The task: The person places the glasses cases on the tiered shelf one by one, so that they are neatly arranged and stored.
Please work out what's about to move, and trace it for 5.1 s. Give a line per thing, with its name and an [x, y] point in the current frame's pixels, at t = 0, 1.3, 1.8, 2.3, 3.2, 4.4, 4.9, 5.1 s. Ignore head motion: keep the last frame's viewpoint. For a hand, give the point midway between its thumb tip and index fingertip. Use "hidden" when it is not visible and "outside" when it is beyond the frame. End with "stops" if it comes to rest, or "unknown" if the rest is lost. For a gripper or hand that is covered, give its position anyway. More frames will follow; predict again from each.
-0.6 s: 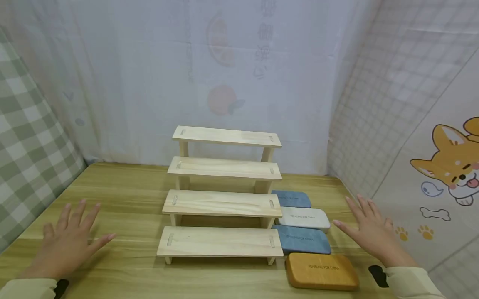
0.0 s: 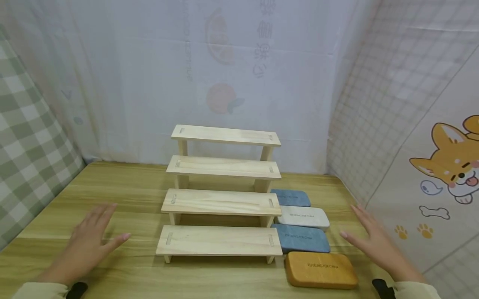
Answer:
orange glasses case: [322, 270] [322, 270] [321, 269] [321, 269] hidden [286, 167] [262, 141] [256, 136]
left hand: [124, 219] [156, 235] [163, 237] [167, 235] [171, 236] stops
right hand: [353, 218] [345, 256] [345, 268] [345, 272] unknown

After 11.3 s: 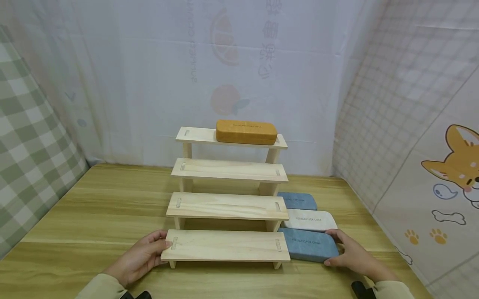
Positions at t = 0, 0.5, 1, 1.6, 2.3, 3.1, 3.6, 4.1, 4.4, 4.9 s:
blue glasses case: [308, 245] [311, 246] [322, 244] [337, 220] [319, 193] [283, 171] [262, 165] [249, 164] [245, 163] [244, 164]
right hand: [331, 249] [334, 248] [348, 246] [365, 225] [346, 198] [309, 174] [289, 167] [274, 165] [271, 163] [269, 163]

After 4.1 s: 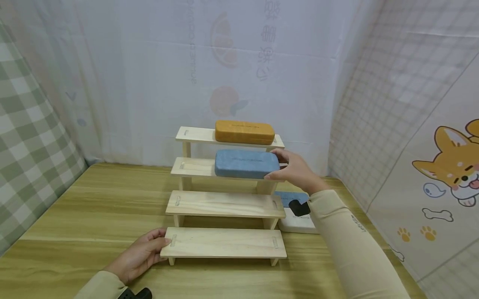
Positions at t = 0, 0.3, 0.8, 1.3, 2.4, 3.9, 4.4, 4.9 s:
white glasses case: [299, 223] [299, 223] [299, 223] [299, 223] [299, 223] [299, 223] [299, 223] [308, 218]
right hand: [272, 165] [268, 162] [267, 163] [265, 163] [280, 164] [323, 209] [325, 218] [325, 221]

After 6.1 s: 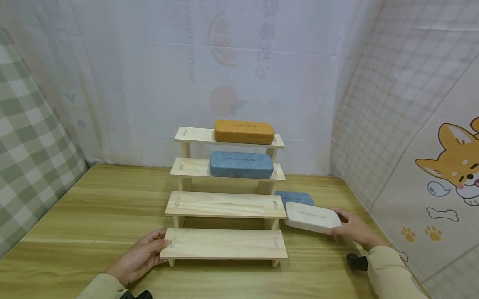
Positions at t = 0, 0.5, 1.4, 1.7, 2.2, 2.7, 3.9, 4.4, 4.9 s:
white glasses case: [313, 218] [323, 209] [313, 206] [302, 205] [279, 203] [262, 201] [242, 200] stops
right hand: [336, 222] [346, 215] [338, 209] [326, 209] [303, 206] [286, 203] [264, 201] stops

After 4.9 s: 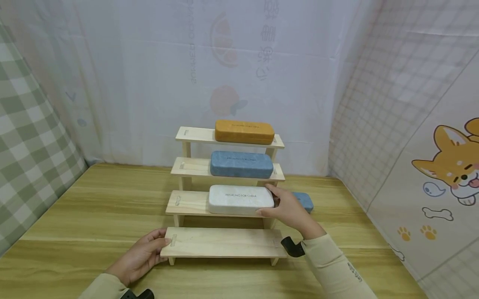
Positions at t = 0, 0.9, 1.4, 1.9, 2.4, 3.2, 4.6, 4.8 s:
blue glasses case: [302, 201] [302, 201] [302, 201] [302, 201] [292, 197] [294, 197] [304, 201] [311, 202]
right hand: [266, 199] [295, 194] [305, 189] [303, 195] [305, 200] [308, 203] [322, 207] [329, 209]

